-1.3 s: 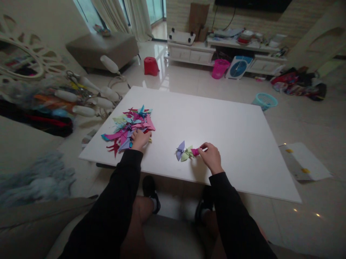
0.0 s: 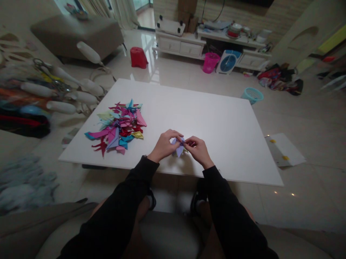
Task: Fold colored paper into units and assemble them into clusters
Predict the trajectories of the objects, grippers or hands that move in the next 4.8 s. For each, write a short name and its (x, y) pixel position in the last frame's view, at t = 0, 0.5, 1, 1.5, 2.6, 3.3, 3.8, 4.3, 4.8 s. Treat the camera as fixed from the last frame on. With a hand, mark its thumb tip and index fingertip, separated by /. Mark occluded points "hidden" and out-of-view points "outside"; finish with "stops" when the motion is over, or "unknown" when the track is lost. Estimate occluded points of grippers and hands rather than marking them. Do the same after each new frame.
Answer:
small lavender paper crane: (179, 141) (183, 139) (183, 140) (185, 137) (183, 142) (187, 141) stops
pink paper crane: hidden hidden hidden hidden hidden hidden (135, 123) (146, 117) (181, 134)
left hand: (178, 142)/(181, 143) (179, 141)/(180, 137) (180, 141)/(181, 140) (174, 136)/(175, 132) (167, 133)/(168, 131) (144, 129)/(140, 125) (141, 126)/(139, 123) (150, 125)/(151, 120) (178, 138)/(178, 136)
right hand: (184, 144)/(184, 145) (187, 139)/(188, 141) (187, 139)/(188, 141) (190, 136)/(189, 138) (191, 137)/(192, 139) (193, 137)/(193, 140) (197, 136)/(197, 140) (195, 136)/(193, 139) (190, 134)/(187, 135)

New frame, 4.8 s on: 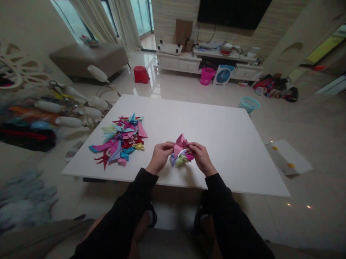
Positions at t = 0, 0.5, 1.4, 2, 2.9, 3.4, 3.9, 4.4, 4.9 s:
pink paper crane: (180, 145) (184, 154) (184, 154) (187, 151) (187, 150) (186, 152) (181, 147) stops
left hand: (177, 149)/(177, 147) (182, 155)/(178, 154) (182, 155)/(177, 147) (182, 156)/(182, 155) (179, 151)/(181, 152) (185, 156)/(184, 150) (181, 149)/(179, 149) (181, 149)/(179, 149) (178, 148)/(177, 148)
right hand: (188, 145)/(186, 145) (185, 150)/(186, 151) (183, 152)/(184, 153) (184, 148)/(186, 148) (187, 145)/(189, 146) (187, 149)/(191, 153) (189, 145)/(191, 146) (181, 150)/(179, 149) (188, 146)/(187, 149)

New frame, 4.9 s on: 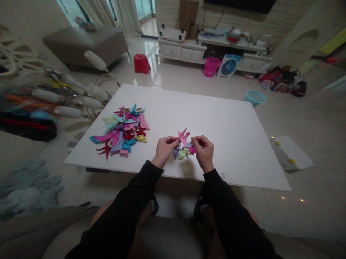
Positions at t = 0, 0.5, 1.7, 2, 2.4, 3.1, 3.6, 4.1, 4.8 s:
pink paper crane: (183, 137) (184, 138) (184, 142) (191, 140) (190, 140) (182, 140) (183, 141) stops
left hand: (182, 140)/(181, 140) (183, 140)/(182, 140) (184, 143)/(183, 141) (181, 141)/(179, 136) (176, 140)/(176, 136) (168, 135)/(167, 133) (167, 135)/(168, 134) (158, 140)/(154, 138) (147, 131)/(141, 128)
right hand: (192, 139)/(191, 142) (188, 143)/(188, 141) (186, 141)/(188, 142) (193, 138)/(194, 139) (195, 139)/(193, 139) (188, 144)/(185, 140) (189, 142)/(188, 139) (192, 143)/(191, 139) (195, 142)/(193, 140)

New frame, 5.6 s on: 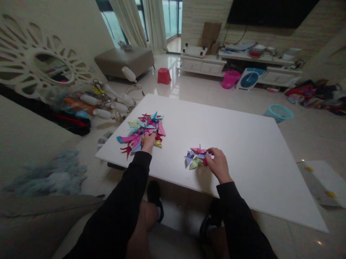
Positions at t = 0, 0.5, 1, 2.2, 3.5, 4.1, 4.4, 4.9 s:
lavender paper crane: hidden (175, 126) (210, 152) (202, 152) (201, 152) (200, 152) (200, 152) (223, 155)
right hand: (208, 155)/(207, 153) (207, 154)/(205, 153) (215, 152)/(219, 141) (206, 154)/(204, 153) (202, 156)/(200, 155) (206, 156)/(203, 147) (204, 155)/(203, 154) (227, 157)/(225, 156)

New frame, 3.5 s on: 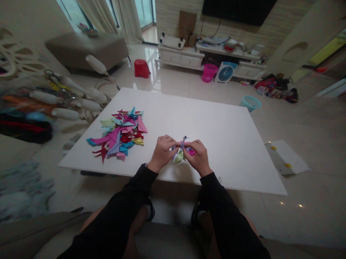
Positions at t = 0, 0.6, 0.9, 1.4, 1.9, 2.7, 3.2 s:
lavender paper crane: (183, 144) (181, 145) (182, 145) (205, 145) (198, 155) (204, 155) (204, 155)
left hand: (181, 146)/(181, 146) (178, 147)/(181, 147) (177, 146)/(180, 144) (170, 141)/(176, 137) (170, 142)/(175, 138) (182, 141)/(186, 146) (194, 149)/(194, 159)
right hand: (184, 148)/(183, 147) (188, 148)/(185, 140) (186, 147)/(185, 146) (209, 146)/(207, 146) (205, 154)/(202, 152) (172, 150)/(170, 149) (170, 158)/(179, 166)

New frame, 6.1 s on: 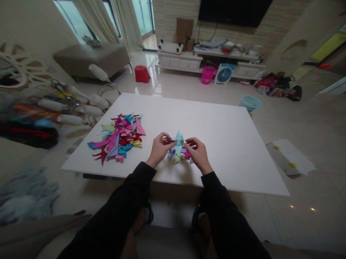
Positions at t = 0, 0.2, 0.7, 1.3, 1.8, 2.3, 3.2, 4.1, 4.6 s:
light blue paper crane: (179, 141) (178, 142) (180, 146) (180, 146) (180, 144) (179, 144) (195, 138) (192, 148) (192, 148)
left hand: (178, 143)/(170, 140) (177, 143)/(170, 139) (180, 145)/(174, 139) (180, 145)/(174, 139) (179, 144)/(173, 138) (179, 143)/(172, 138) (173, 140)/(169, 136) (167, 137)/(164, 134) (183, 143)/(189, 136)
right hand: (184, 143)/(185, 143) (182, 143)/(183, 140) (184, 146)/(182, 144) (184, 145)/(183, 145) (185, 144)/(185, 143) (185, 144)/(184, 146) (199, 141)/(199, 142) (202, 144)/(203, 145) (172, 151)/(174, 136)

